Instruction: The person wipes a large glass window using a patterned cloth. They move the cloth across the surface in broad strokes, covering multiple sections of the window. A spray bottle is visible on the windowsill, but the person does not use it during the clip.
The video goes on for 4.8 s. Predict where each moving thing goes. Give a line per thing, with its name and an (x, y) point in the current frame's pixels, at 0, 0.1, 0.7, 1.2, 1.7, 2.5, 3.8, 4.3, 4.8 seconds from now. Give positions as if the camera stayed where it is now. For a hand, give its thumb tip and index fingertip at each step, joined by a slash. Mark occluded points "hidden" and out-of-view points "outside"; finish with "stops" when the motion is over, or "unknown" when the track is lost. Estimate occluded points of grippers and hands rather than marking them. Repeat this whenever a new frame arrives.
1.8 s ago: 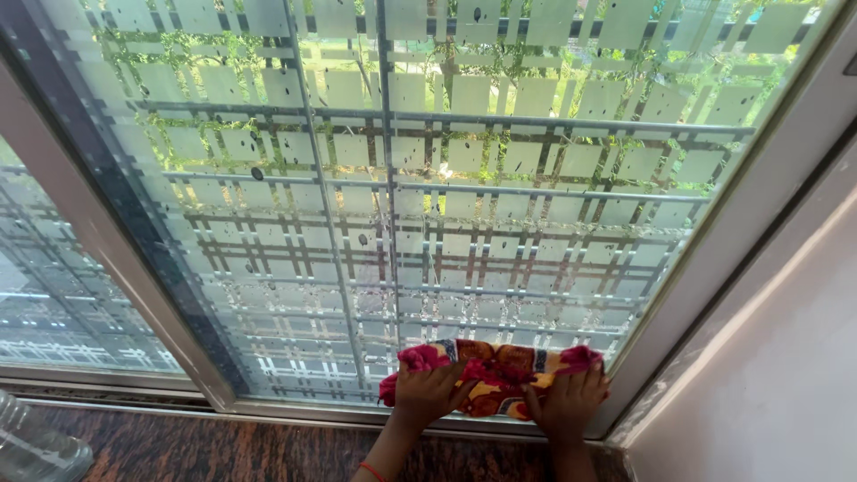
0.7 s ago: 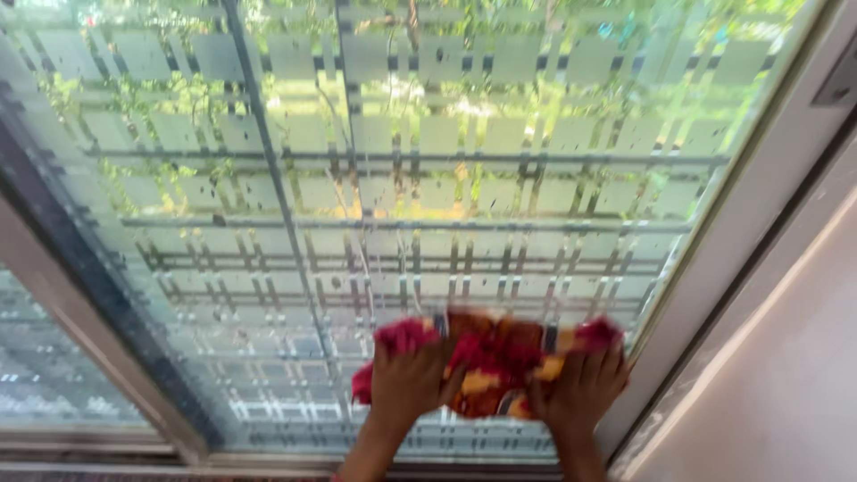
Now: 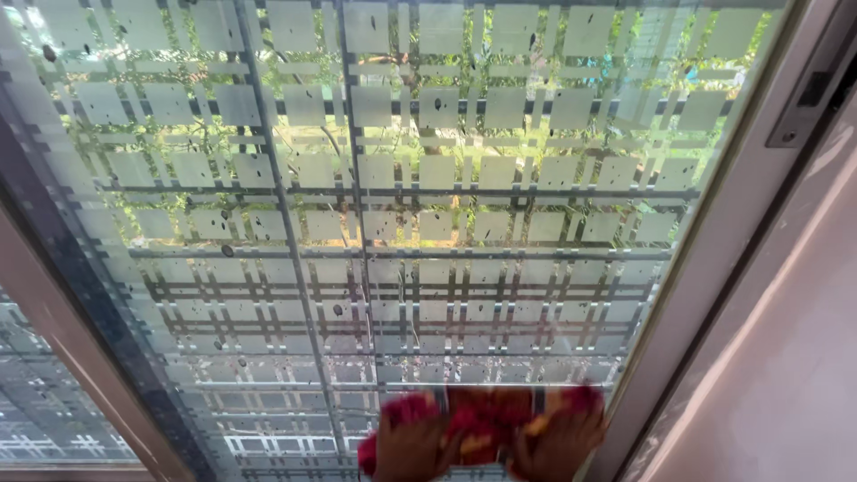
red and orange patterned cloth: (487, 426) (491, 377) (537, 180) (499, 371) (497, 372) (511, 292) (527, 170) (514, 324) (491, 406)
left hand: (464, 430)/(452, 409) (459, 385)/(449, 357) (492, 188)/(468, 113) (469, 374)/(451, 343) (469, 378)/(451, 344) (481, 297)/(460, 247) (487, 180)/(457, 103) (477, 329)/(456, 288) (466, 410)/(458, 376)
right hand: (515, 423)/(563, 399) (529, 376)/(579, 349) (582, 172)/(673, 96) (538, 375)/(588, 339) (530, 375)/(585, 344) (554, 298)/(618, 253) (581, 192)/(661, 114) (552, 327)/(608, 287) (523, 405)/(571, 381)

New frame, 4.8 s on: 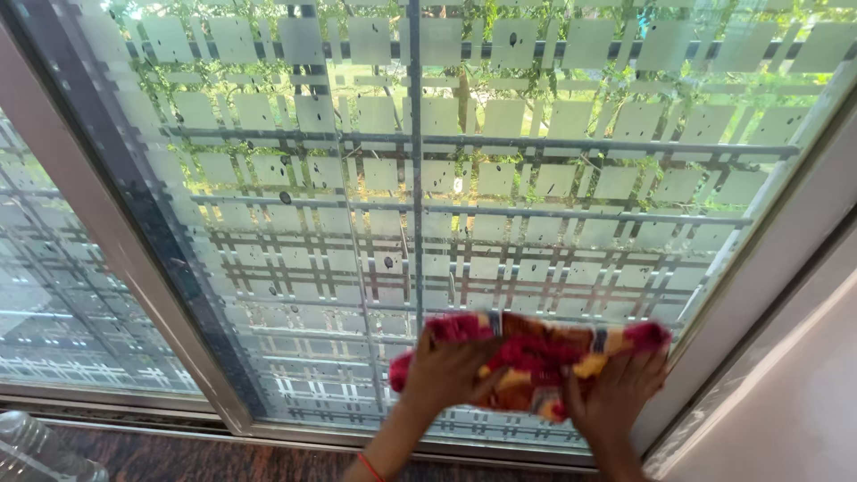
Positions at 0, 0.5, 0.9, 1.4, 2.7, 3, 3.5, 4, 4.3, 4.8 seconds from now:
red and orange patterned cloth: (533, 364) (571, 145) (544, 285) (531, 388) (544, 338) (515, 405) (473, 318) (432, 181) (417, 294) (395, 331)
left hand: (508, 366)/(502, 333) (523, 159)/(496, 75) (507, 291)/(486, 250) (506, 390)/(492, 369) (511, 344)/(492, 316) (495, 405)/(478, 384) (427, 315)/(414, 287) (376, 180)/(352, 123) (376, 296)/(364, 266) (356, 355)/(350, 315)
right hand: (564, 366)/(616, 346) (616, 136)/(724, 46) (586, 286)/(655, 243) (563, 394)/(606, 383) (583, 339)/(641, 306) (549, 403)/(585, 394) (511, 318)/(565, 279) (483, 186)/(556, 118) (463, 297)/(520, 260) (418, 343)/(473, 314)

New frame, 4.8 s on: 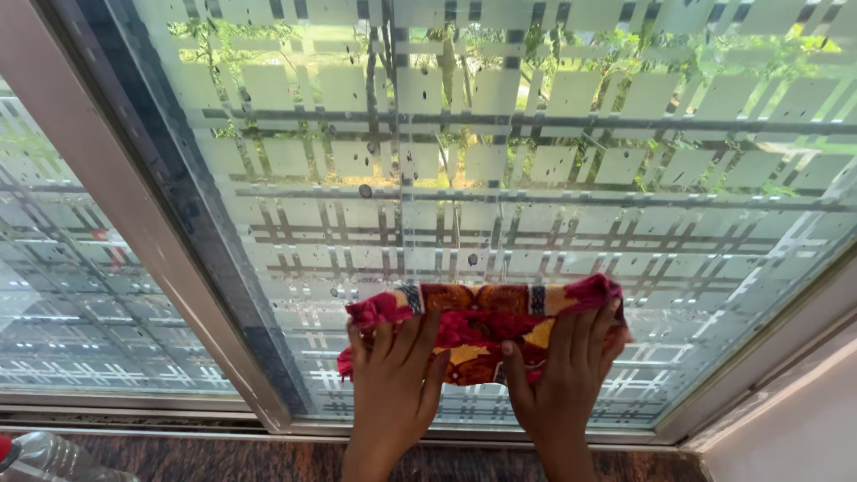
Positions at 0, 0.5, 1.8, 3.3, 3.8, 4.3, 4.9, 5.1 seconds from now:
red and orange patterned cloth: (482, 331) (536, 273) (443, 317) (506, 197) (437, 263) (490, 251) (441, 166) (475, 170)
left hand: (441, 358)/(431, 315) (503, 290)/(477, 238) (394, 344)/(355, 305) (476, 212)/(431, 148) (419, 290)/(346, 212) (472, 235)/(430, 159) (339, 184)/(283, 131) (400, 178)/(421, 132)
right hand: (511, 343)/(566, 310) (580, 269)/(646, 233) (456, 315)/(492, 270) (538, 203)/(634, 131) (436, 253)/(487, 183) (522, 242)/(584, 204) (418, 165)/(487, 32) (521, 135)/(592, 46)

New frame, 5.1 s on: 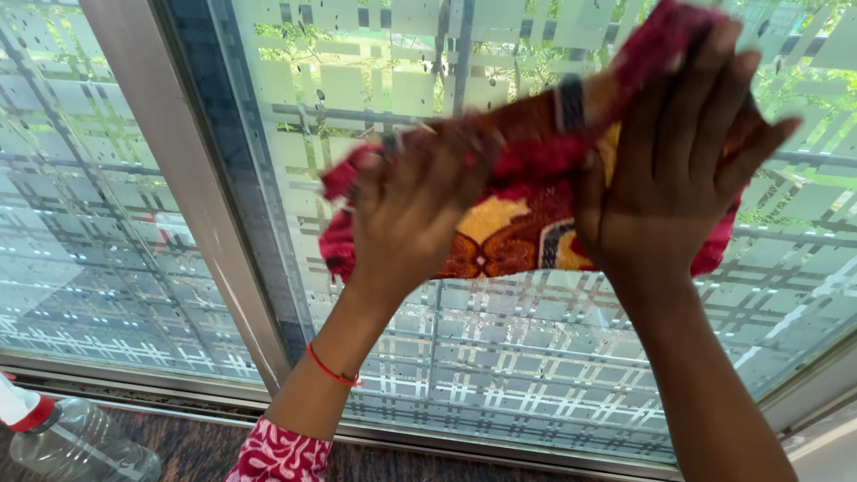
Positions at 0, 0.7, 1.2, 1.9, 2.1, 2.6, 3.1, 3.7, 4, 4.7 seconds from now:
red and orange patterned cloth: (538, 174) (571, 159) (458, 185) (532, 194) (540, 187) (527, 130) (522, 224) (356, 183) (396, 232) (592, 258)
left hand: (461, 178)/(490, 134) (509, 184)/(535, 130) (449, 204)/(435, 128) (539, 241)/(527, 137) (532, 248)/(522, 147) (512, 141)/(459, 49) (516, 244)/(510, 163) (308, 167)/(273, 89) (360, 228)/(307, 167) (547, 262)/(556, 210)
right hand: (590, 143)/(670, 61) (618, 140)/(717, 53) (478, 178)/(509, 115) (553, 229)/(548, 193) (539, 219)/(570, 133) (508, 175)/(549, 52) (486, 247)/(528, 172) (332, 207)/(324, 133) (377, 267)/(362, 202) (565, 274)/(620, 211)

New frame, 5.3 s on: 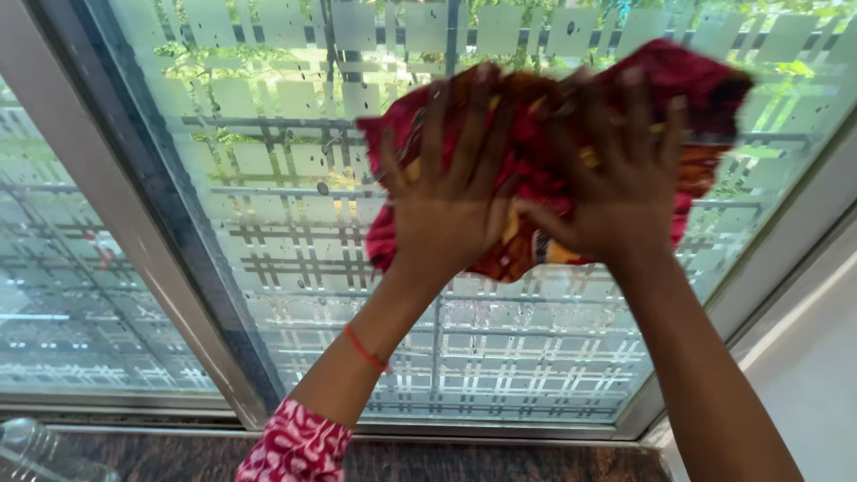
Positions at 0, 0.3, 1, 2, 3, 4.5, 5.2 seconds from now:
red and orange patterned cloth: (546, 163) (590, 224) (684, 166) (590, 335) (482, 285) (292, 322) (191, 195)
left hand: (514, 174)/(502, 111) (543, 238)/(552, 188) (623, 203)/(633, 145) (584, 346)/(587, 304) (461, 278)/(447, 240) (253, 311)/(255, 305) (149, 217)/(111, 176)
right hand: (519, 198)/(545, 111) (560, 234)/(605, 161) (646, 190)/(705, 93) (592, 338)/(633, 306) (460, 328)/(496, 265) (274, 342)/(299, 297) (179, 223)/(188, 165)

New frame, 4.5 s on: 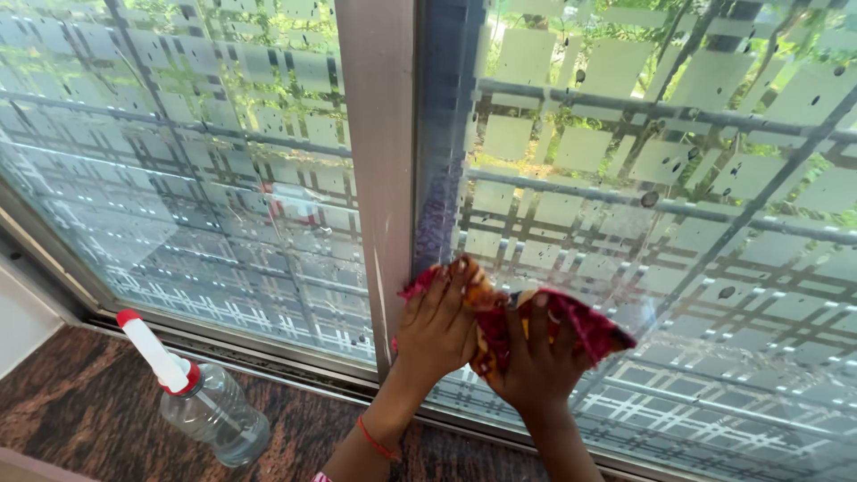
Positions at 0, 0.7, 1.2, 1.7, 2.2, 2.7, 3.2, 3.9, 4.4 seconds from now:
red and orange patterned cloth: (506, 328) (471, 176) (470, 306) (634, 298) (603, 308) (833, 322) outside outside outside
left hand: (468, 309)/(465, 300) (414, 194)/(386, 140) (427, 305)/(414, 275) (596, 293)/(597, 250) (588, 308)/(569, 263) (817, 325)/(822, 272) outside outside outside
right hand: (480, 346)/(511, 299) (444, 207)/(485, 140) (470, 321)/(482, 278) (620, 307)/(705, 261) (595, 317)/(636, 270) (812, 325)/outside outside outside outside

